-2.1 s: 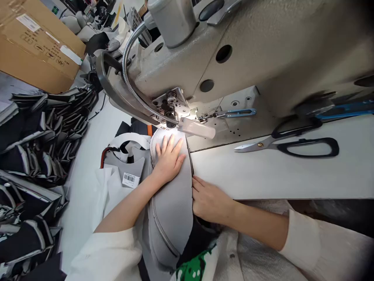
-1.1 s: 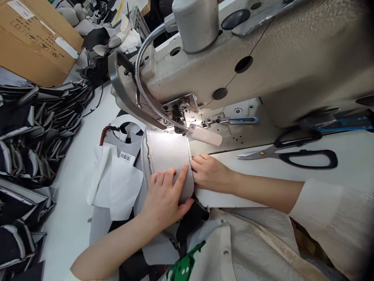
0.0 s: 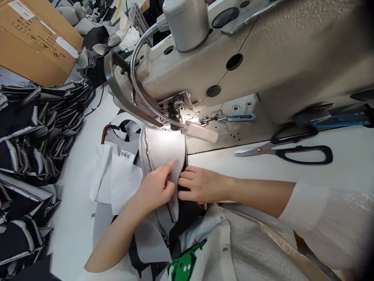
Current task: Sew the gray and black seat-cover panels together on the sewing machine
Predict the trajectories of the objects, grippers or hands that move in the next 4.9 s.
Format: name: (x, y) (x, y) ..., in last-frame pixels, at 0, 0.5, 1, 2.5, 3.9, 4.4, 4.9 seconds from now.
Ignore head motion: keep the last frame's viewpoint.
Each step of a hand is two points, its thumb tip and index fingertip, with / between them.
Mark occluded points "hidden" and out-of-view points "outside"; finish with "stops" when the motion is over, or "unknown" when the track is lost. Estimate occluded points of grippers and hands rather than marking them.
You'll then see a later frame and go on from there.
gray and black seat cover: (149, 183) (150, 183) (147, 170) (154, 178) (155, 182) (157, 179) (157, 178)
left hand: (170, 181)/(177, 159) (176, 169)/(182, 154) (175, 156)/(182, 143) (169, 160)/(179, 143) (177, 158)/(182, 141) (171, 159)/(179, 140) (169, 155)/(182, 141)
right hand: (189, 194)/(186, 193) (184, 191)/(189, 192) (190, 173)/(189, 174) (185, 173)/(185, 177) (194, 161)/(185, 160) (206, 164)/(186, 160) (192, 168)/(180, 166)

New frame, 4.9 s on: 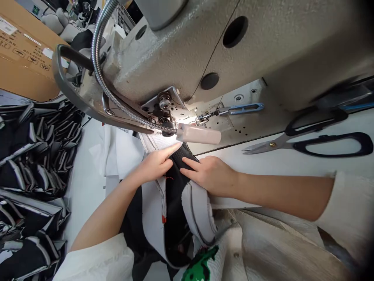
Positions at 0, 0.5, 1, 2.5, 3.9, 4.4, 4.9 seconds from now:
gray and black seat cover: (158, 187) (158, 186) (156, 186) (146, 189) (130, 143) (133, 145) (135, 147)
left hand: (168, 160)/(181, 143) (176, 149)/(183, 148) (183, 162)/(182, 145) (173, 158)/(179, 150) (171, 136)/(176, 139) unknown
right hand: (195, 173)/(182, 171) (194, 157)/(183, 156) unknown

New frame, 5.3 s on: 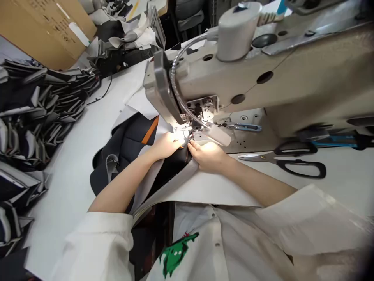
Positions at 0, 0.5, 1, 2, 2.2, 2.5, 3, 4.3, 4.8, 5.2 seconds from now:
gray and black seat cover: (139, 152) (144, 149) (144, 152) (144, 145) stops
left hand: (182, 141)/(178, 148) (186, 136)/(186, 142) (182, 145)/(189, 143) (180, 150)/(182, 153) (181, 156)/(187, 146) (180, 157)/(190, 145) (186, 152)/(191, 144) (187, 147)/(188, 140) (187, 147)/(187, 142) (185, 146)/(188, 143)
right hand: (200, 158)/(189, 143) (196, 150)/(187, 138) (195, 157)/(188, 148) unknown

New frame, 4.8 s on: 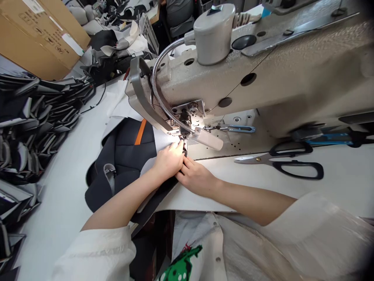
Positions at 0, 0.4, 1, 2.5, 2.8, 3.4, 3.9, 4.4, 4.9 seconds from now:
gray and black seat cover: (133, 156) (134, 154) (136, 153) (135, 162) (135, 163) (137, 155) (133, 162) stops
left hand: (180, 152)/(181, 146) (179, 151)/(182, 148) (172, 154)/(180, 147) (179, 170)/(187, 152) (175, 170)/(183, 154) (176, 155)/(177, 150) (158, 193)/(160, 194) (184, 169)/(194, 162) (196, 164)/(200, 160)
right hand: (180, 173)/(177, 169) (181, 172)/(177, 168) (177, 180)/(175, 180) (184, 190)/(179, 185) (184, 187)/(179, 182) (187, 173)/(180, 165) (180, 188)/(163, 176) (176, 205)/(164, 189) (176, 199)/(165, 191)

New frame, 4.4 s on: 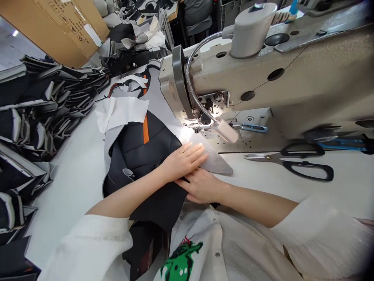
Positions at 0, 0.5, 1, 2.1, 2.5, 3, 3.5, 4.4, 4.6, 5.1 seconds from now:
gray and black seat cover: (146, 152) (148, 151) (148, 150) (148, 137) (148, 131) (147, 124) (145, 125) (141, 131) (131, 150) (128, 160)
left hand: (196, 160)/(206, 155) (208, 157)/(211, 155) (187, 162)/(196, 156) (188, 150)/(192, 152) (189, 141)/(193, 143) (189, 127)/(192, 128) (187, 128)/(189, 127) (160, 137)/(157, 134) (136, 155)/(137, 159) (155, 134)/(161, 144)
right hand: (185, 194)/(174, 178) (185, 188)/(175, 180) (188, 186)/(178, 179) (191, 176)/(185, 170) (190, 175)/(184, 165) (190, 175)/(183, 166) (189, 174)/(182, 166) (193, 180)/(187, 185) (190, 180)/(187, 185) (193, 167)/(182, 160)

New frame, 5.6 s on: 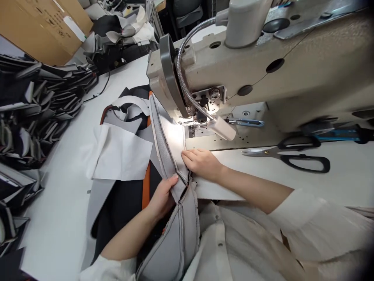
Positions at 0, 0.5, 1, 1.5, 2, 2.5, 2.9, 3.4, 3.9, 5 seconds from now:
gray and black seat cover: (143, 183) (144, 175) (149, 166) (154, 168) (154, 169) (152, 162) (146, 165) (151, 153) (151, 167) (160, 180)
left hand: (176, 175)/(178, 160) (178, 157)/(181, 152) (184, 143)/(189, 135) (189, 138)/(193, 133) (188, 143)/(192, 136) (187, 140)/(192, 134) (186, 142)/(192, 135) (183, 145)/(189, 137) (191, 150)/(195, 147) (216, 156)/(216, 160)
right hand: (188, 157)/(183, 156) (188, 159)/(184, 156) (192, 149)/(189, 148) (199, 146)/(193, 143) (201, 148)/(192, 144) (200, 149)/(191, 142) (209, 178)/(202, 170) (367, 206)/outside unknown

